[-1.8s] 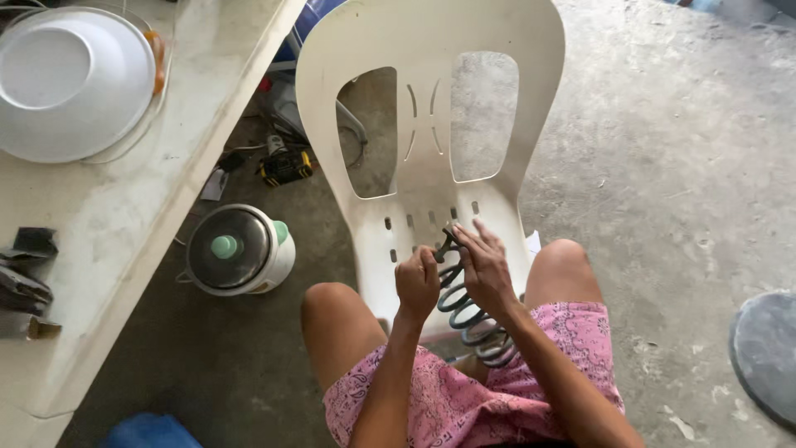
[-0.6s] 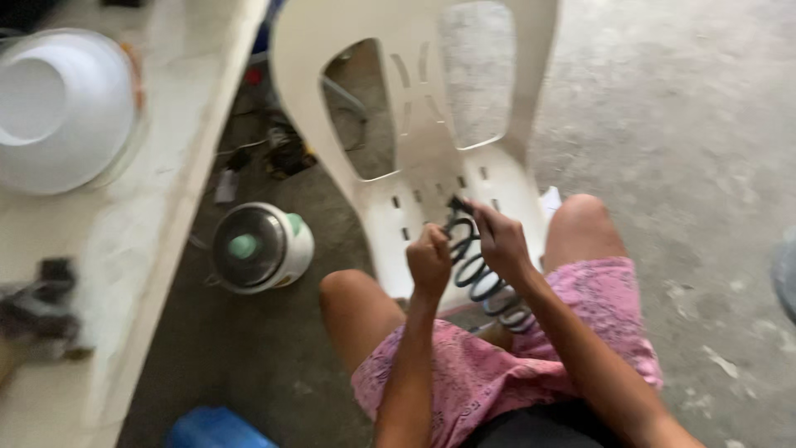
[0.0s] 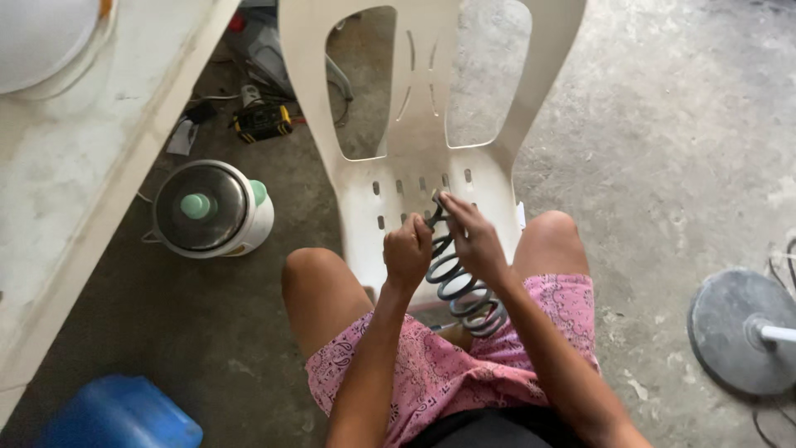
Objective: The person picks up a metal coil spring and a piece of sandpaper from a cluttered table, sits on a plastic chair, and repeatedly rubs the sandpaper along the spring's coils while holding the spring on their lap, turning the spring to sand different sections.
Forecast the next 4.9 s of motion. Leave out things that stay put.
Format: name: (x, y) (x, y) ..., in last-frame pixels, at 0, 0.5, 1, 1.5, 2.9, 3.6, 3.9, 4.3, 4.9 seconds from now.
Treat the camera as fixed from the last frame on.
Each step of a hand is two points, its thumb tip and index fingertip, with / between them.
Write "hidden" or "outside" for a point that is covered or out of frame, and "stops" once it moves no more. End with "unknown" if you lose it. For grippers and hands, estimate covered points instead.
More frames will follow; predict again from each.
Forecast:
metal coil spring: (460, 274) (460, 280) (456, 280) (448, 283) (458, 280) (446, 284) (446, 283) (458, 279) (450, 283)
black piece of sandpaper: (440, 200) (438, 206) (432, 206) (420, 209) (428, 213) (423, 213) (423, 211) (432, 205) hidden
right hand: (450, 219)/(443, 192) (460, 240)/(439, 199) (455, 236)/(441, 200) (448, 235)/(426, 196) (458, 231)/(432, 202) (456, 234)/(432, 204) (452, 232)/(427, 206) (453, 231)/(433, 202) (460, 234)/(442, 199)

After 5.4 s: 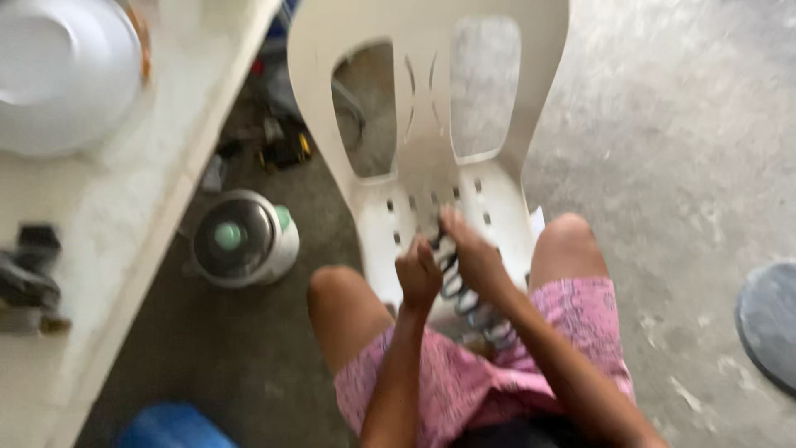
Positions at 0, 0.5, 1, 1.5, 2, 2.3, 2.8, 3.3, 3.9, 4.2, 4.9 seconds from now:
metal coil spring: (470, 296) (471, 284) (467, 286) (463, 293) (464, 290) (470, 295) (476, 299) (491, 297) (493, 297) (493, 296) (483, 299)
black piece of sandpaper: hidden (456, 197) (522, 224) (524, 229) (539, 240) (534, 244) (562, 265) (572, 276) (547, 275) (549, 276) (531, 281)
left hand: (423, 236)/(433, 241) (418, 239)/(424, 240) (400, 237)/(418, 254) (398, 252)/(407, 276) (416, 257)/(416, 281) (451, 287)/(438, 306) (482, 308)/(463, 323) (503, 297)/(483, 311) (494, 283)/(481, 302) (490, 291)/(477, 307) (476, 283)/(465, 300)
right hand: (467, 246)/(444, 212) (471, 219)/(452, 193) (538, 222)/(518, 202) (577, 216)/(537, 194) (560, 223)/(519, 209) (563, 224)/(517, 216) (593, 246)/(551, 231) (574, 294)/(555, 267) (537, 297)/(521, 268) (541, 289)/(532, 264) (524, 298)/(507, 280)

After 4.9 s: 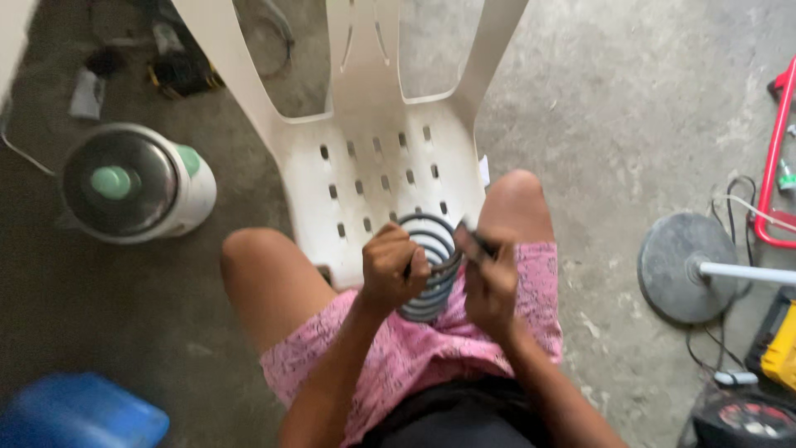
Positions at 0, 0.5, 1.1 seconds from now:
black piece of sandpaper: (479, 243) (469, 256) (486, 230)
right hand: (470, 261)/(454, 242) (469, 285)/(449, 263) (476, 252)/(461, 228)

